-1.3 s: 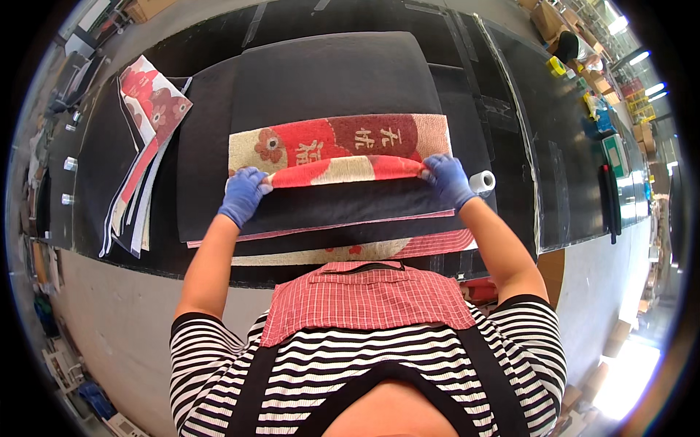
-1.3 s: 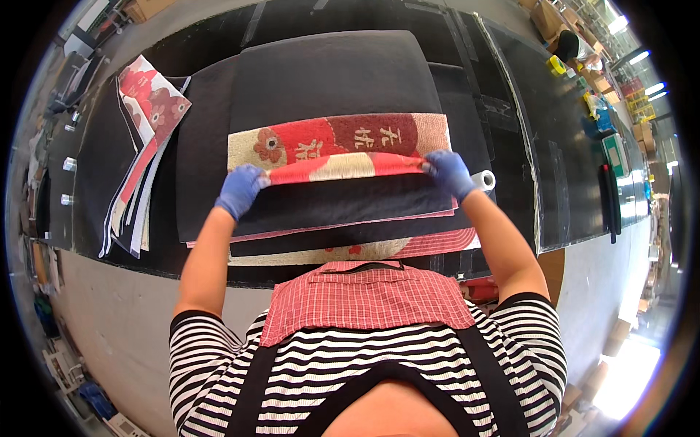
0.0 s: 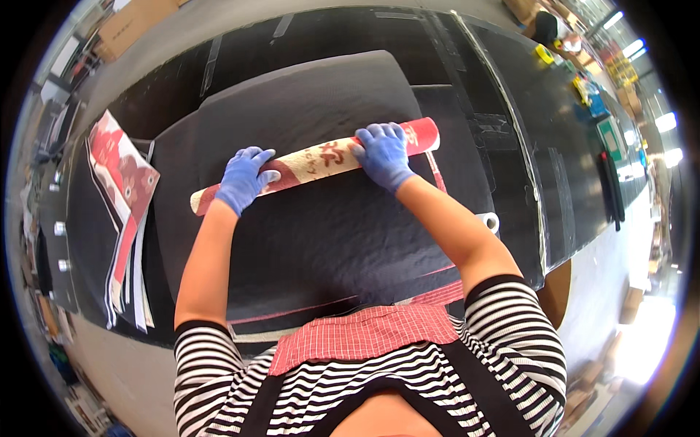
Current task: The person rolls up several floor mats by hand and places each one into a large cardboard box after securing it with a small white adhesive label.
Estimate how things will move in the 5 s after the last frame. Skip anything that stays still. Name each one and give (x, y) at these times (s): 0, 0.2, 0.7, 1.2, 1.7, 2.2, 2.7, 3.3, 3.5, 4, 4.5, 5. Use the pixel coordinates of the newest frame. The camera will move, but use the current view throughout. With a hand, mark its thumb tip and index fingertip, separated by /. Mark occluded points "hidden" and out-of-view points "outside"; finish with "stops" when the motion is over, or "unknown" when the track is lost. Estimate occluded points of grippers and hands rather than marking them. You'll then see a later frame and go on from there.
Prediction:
red and cream patterned floor mat: (317, 162) (315, 145) (337, 272) (326, 230) (315, 181) (342, 273) (333, 269) (363, 243) (349, 255) (343, 261) (345, 272) (344, 260)
small white tape roll: (489, 223) (489, 223) (489, 223) (489, 223) (489, 223) (489, 223) (489, 223) (495, 222) (485, 217) (354, 238) (379, 272) (346, 228)
left hand: (280, 177)/(273, 155) (294, 177)/(280, 133) (313, 284)/(307, 255) (328, 235)/(310, 210) (318, 207)/(301, 158) (333, 296)/(317, 262) (243, 300)/(218, 290) (321, 279)/(317, 234) (319, 284)/(323, 247) (334, 286)/(323, 243) (338, 238)/(332, 237) (342, 282)/(328, 248)
right hand: (355, 142)/(364, 137) (344, 121)/(355, 115) (377, 272)/(378, 237) (369, 215)/(372, 192) (345, 168)/(353, 144) (381, 260)/(387, 240) (458, 201)/(455, 188) (484, 198)/(486, 196) (490, 209)/(486, 210) (350, 225)/(349, 207) (367, 263)/(368, 236) (344, 222)/(341, 205)

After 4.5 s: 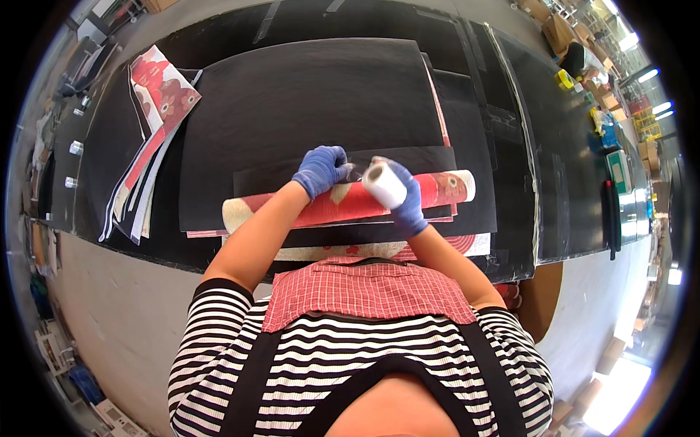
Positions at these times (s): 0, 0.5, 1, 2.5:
red and cream patterned floor mat: (350, 201) (352, 185) (342, 130) (357, 194)
small white tape roll: (384, 185) (362, 148) (357, 112) (379, 231)
left hand: (350, 168)/(345, 167) (347, 206)/(340, 172) (341, 135)/(333, 109) (347, 199)/(343, 173)
right hand: (373, 185)/(378, 163) (358, 153)/(359, 140) (353, 120)/(354, 107) (367, 237)/(366, 214)

